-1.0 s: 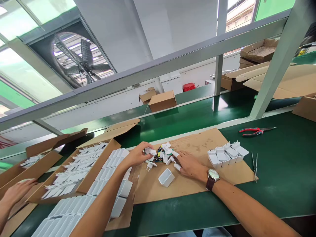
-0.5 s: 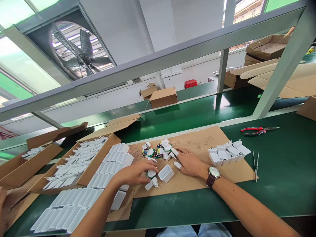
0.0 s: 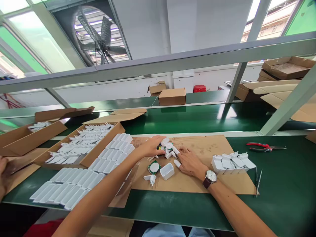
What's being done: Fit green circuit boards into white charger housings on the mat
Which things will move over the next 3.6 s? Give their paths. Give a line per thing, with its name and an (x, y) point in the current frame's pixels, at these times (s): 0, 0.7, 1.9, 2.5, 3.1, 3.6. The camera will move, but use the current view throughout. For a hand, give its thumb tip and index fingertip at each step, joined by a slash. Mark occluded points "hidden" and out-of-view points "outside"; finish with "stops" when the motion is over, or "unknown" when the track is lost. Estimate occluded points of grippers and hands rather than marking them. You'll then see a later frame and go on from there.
white charger housing: (167, 171) (167, 171) (167, 171) (171, 164) (169, 166) (168, 166)
green circuit board with white plug: (154, 169) (154, 169) (173, 154) (178, 166) (187, 172) (180, 173)
left hand: (163, 153)/(168, 139) (161, 146)/(161, 145) (170, 156)/(171, 149) (173, 168)/(177, 157) (171, 171)/(173, 157) (172, 172)/(173, 157)
right hand: (178, 161)/(175, 153) (178, 159)/(175, 149) (178, 158)/(177, 145) (185, 169)/(178, 157) (193, 178)/(195, 176) (195, 181)/(180, 163)

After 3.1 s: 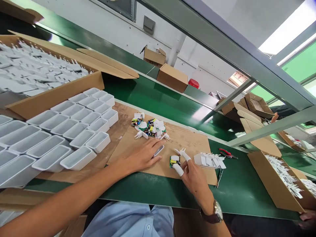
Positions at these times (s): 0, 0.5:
right hand: (177, 166)/(180, 165) (179, 169)/(173, 151)

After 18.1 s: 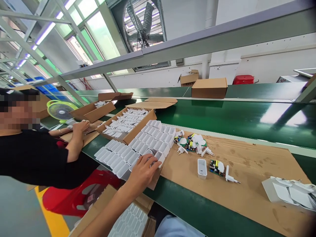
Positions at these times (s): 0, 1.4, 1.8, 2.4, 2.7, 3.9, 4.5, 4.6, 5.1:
white charger housing: (202, 169) (202, 169) (202, 169) (205, 172) (201, 167) (200, 162) (199, 160) (199, 161) (200, 163)
green circuit board with white plug: (218, 168) (218, 168) (218, 168) (218, 168) (217, 167) (216, 160) (209, 161) (209, 162) (209, 164)
white charger housing: (154, 165) (142, 175) (143, 168) stops
left hand: (153, 165)/(160, 163) (140, 177)/(142, 165) (173, 178)/(175, 160) (207, 177)/(214, 160) (204, 175)/(207, 155) (203, 171)/(203, 148) (196, 166)/(203, 147) (197, 167)/(203, 149) (196, 166)/(205, 150)

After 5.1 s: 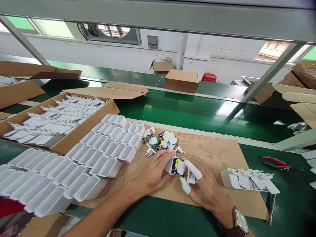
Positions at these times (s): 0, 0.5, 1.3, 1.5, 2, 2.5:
white charger housing: (171, 166) (171, 165) (170, 165) (170, 166) (177, 176) (174, 174)
green circuit board with white plug: (180, 167) (180, 166) (179, 166) (179, 166) (173, 173) (170, 170)
left hand: (167, 169)/(176, 152) (167, 169)/(176, 152) (169, 169)/(176, 152) (171, 170)/(177, 155) (173, 185)/(180, 156) (174, 175)/(174, 152)
right hand: (189, 178)/(186, 162) (190, 177)/(185, 162) (189, 177)/(183, 162) (188, 177)/(182, 161) (191, 174)/(185, 160) (179, 181)/(173, 176)

